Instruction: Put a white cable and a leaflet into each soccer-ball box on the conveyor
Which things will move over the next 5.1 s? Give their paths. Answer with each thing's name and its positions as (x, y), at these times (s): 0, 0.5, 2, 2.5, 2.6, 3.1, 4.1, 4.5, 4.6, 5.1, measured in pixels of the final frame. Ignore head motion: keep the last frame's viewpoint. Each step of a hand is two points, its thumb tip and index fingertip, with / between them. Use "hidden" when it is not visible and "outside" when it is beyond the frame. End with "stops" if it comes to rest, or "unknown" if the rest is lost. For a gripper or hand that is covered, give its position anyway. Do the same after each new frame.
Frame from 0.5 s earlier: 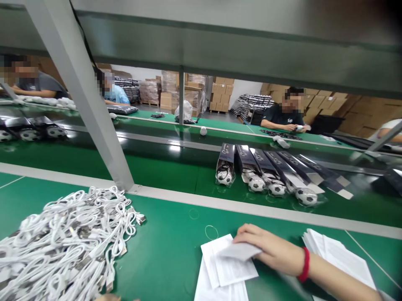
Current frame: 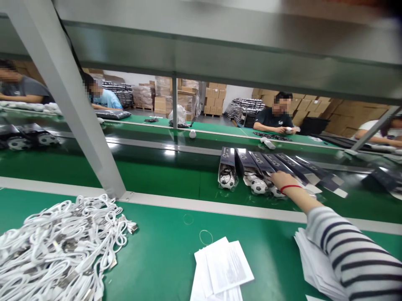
white folded leaflet: (237, 264) (230, 263) (300, 167) (297, 170) (303, 168) hidden hidden hidden hidden hidden
white folded leaflet: (220, 264) (220, 264) (296, 169) (291, 173) (295, 171) (269, 185) (272, 197) hidden hidden hidden
white folded leaflet: hidden (212, 269) (297, 169) (291, 174) (294, 172) (273, 187) (270, 199) (267, 198) (267, 198) (269, 194)
coiled white cable: hidden (166, 283) hidden hidden hidden (249, 195) (247, 217) stops
right hand: (275, 176)/(275, 178) (240, 293)/(228, 248) (306, 161)/(305, 161) (310, 167)/(313, 170) (312, 167)/(314, 171) (317, 180)/(312, 178) (289, 185)/(284, 183) (313, 182)/(308, 182) (305, 179)/(304, 181) (297, 186)/(292, 177)

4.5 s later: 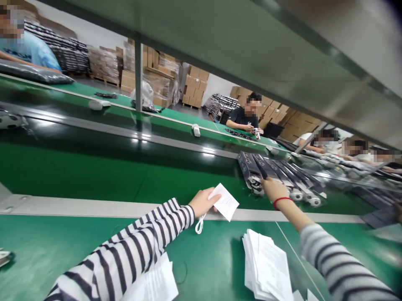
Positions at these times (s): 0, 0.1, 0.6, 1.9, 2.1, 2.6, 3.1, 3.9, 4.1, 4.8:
white folded leaflet: (224, 201) (224, 201) (226, 197) (97, 261) (120, 232) (119, 208) (112, 208) (119, 193) (119, 194) (130, 181)
coiled white cable: (200, 224) (200, 224) (199, 223) hidden hidden hidden hidden (89, 285) (91, 291) hidden
left hand: (222, 195)/(221, 199) (222, 196)/(221, 200) (220, 194)/(223, 199) outside outside outside unknown
right hand: (266, 183)/(262, 183) (260, 180)/(259, 181) (253, 188)/(250, 179) (68, 242)/(89, 243) (96, 221)/(118, 215) (118, 198)/(121, 199) (117, 204)/(118, 199) (124, 199)/(128, 196) (125, 198)/(129, 196) (136, 185)/(137, 184)

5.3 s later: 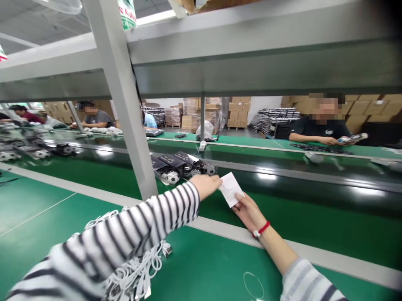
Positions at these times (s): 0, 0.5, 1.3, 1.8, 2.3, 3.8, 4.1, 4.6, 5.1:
white folded leaflet: (231, 189) (257, 182) hidden hidden hidden hidden hidden hidden hidden
coiled white cable: hidden hidden hidden hidden hidden (168, 253) (194, 250) (226, 258) hidden
dark soccer-ball box: (198, 164) (200, 162) (205, 170) (215, 168) (223, 170) (243, 173) (239, 177) (239, 177) (257, 174)
dark soccer-ball box: (176, 164) (176, 164) (176, 164) (202, 169) (204, 168) (220, 180) stops
left hand: (215, 187)/(218, 186) (212, 167)/(211, 167) (213, 174)/(216, 171) (210, 167)/(213, 161) (210, 166)/(213, 165) (172, 252)/(165, 265) (203, 275)/(195, 249) (214, 261)/(219, 256) (210, 294)/(215, 281)
right hand: (237, 194)/(236, 193) (260, 187)/(261, 189) (221, 171)/(217, 171) (226, 169)/(227, 167) unknown

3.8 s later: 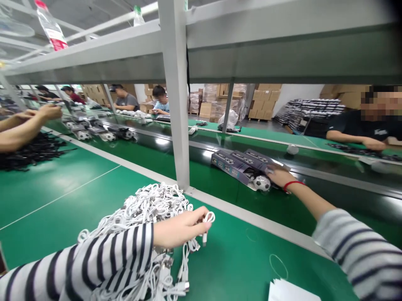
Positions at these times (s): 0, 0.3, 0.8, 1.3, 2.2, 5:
coiled white cable: (207, 222) (227, 224) (257, 236) hidden hidden hidden
coiled white cable: hidden hidden hidden (239, 259) (221, 243) hidden
white folded leaflet: (292, 293) (292, 293) (292, 293) (292, 293) outside hidden
dark soccer-ball box: (271, 166) (277, 169) (277, 169) (287, 169) (320, 179) hidden
dark soccer-ball box: (252, 168) (252, 168) (252, 168) (252, 168) (252, 168) (352, 187)
dark soccer-ball box: (239, 171) (239, 171) (239, 171) (239, 171) (239, 171) (338, 194)
left hand: (211, 222)/(204, 230) (237, 244)/(227, 224) (247, 236)/(250, 234) (238, 260)/(242, 252) (286, 294)/(273, 288) (300, 191)/(301, 176)
right hand: (264, 169)/(262, 169) (235, 216)/(230, 214) (263, 232)/(264, 238) (297, 184)/(294, 184) (308, 300)/(292, 298) unknown

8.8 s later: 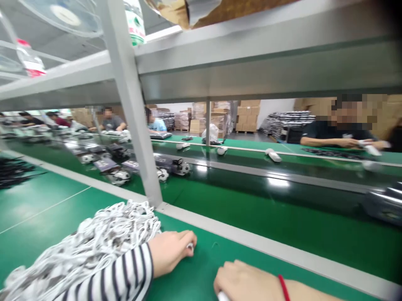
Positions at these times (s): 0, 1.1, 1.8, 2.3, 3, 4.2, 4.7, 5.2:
coiled white cable: (190, 247) (150, 238) hidden hidden hidden hidden hidden hidden
white folded leaflet: hidden (251, 275) (241, 257) (239, 255) (240, 260) hidden hidden hidden
dark soccer-ball box: (173, 164) (173, 164) (194, 168) (200, 168) (209, 168) (212, 169) (203, 170) (195, 173)
purple soccer-ball box: hidden (168, 176) (168, 176) (168, 176) (168, 176) (192, 178) (188, 179) (188, 179)
left hand: (189, 250)/(192, 251) (145, 245)/(150, 235) (195, 167)/(196, 166) (203, 171)/(203, 171) (213, 170)/(215, 167) (203, 170)/(202, 164) (228, 170)/(228, 167) (242, 186)/(242, 175)

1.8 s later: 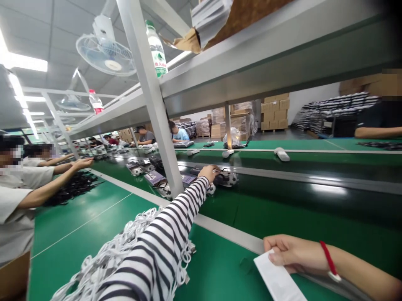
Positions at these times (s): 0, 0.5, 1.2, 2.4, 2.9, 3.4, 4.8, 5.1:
coiled white cable: hidden hidden hidden hidden hidden hidden (216, 236) (244, 207)
dark soccer-ball box: (217, 174) (223, 174) (231, 174) (237, 176) (227, 177) (219, 181) (249, 189) (261, 194)
purple soccer-ball box: (195, 183) (195, 183) (195, 183) (215, 184) (211, 186) (211, 186) (258, 196) (264, 197)
purple soccer-ball box: hidden hidden hidden (183, 187) (183, 187) (183, 187) (183, 187) (224, 200)
left hand: (218, 173)/(219, 172) (227, 176)/(227, 176) (237, 175)/(240, 172) (226, 175)/(225, 169) (254, 175)/(254, 172) (273, 193)/(272, 181) (208, 235)/(211, 237) (240, 207)/(241, 206)
right hand: (271, 262)/(271, 260) (270, 264)/(269, 258) (274, 275)/(271, 267) (275, 171)/(281, 178) (276, 187)/(278, 190) outside (284, 195)/(313, 192) unknown

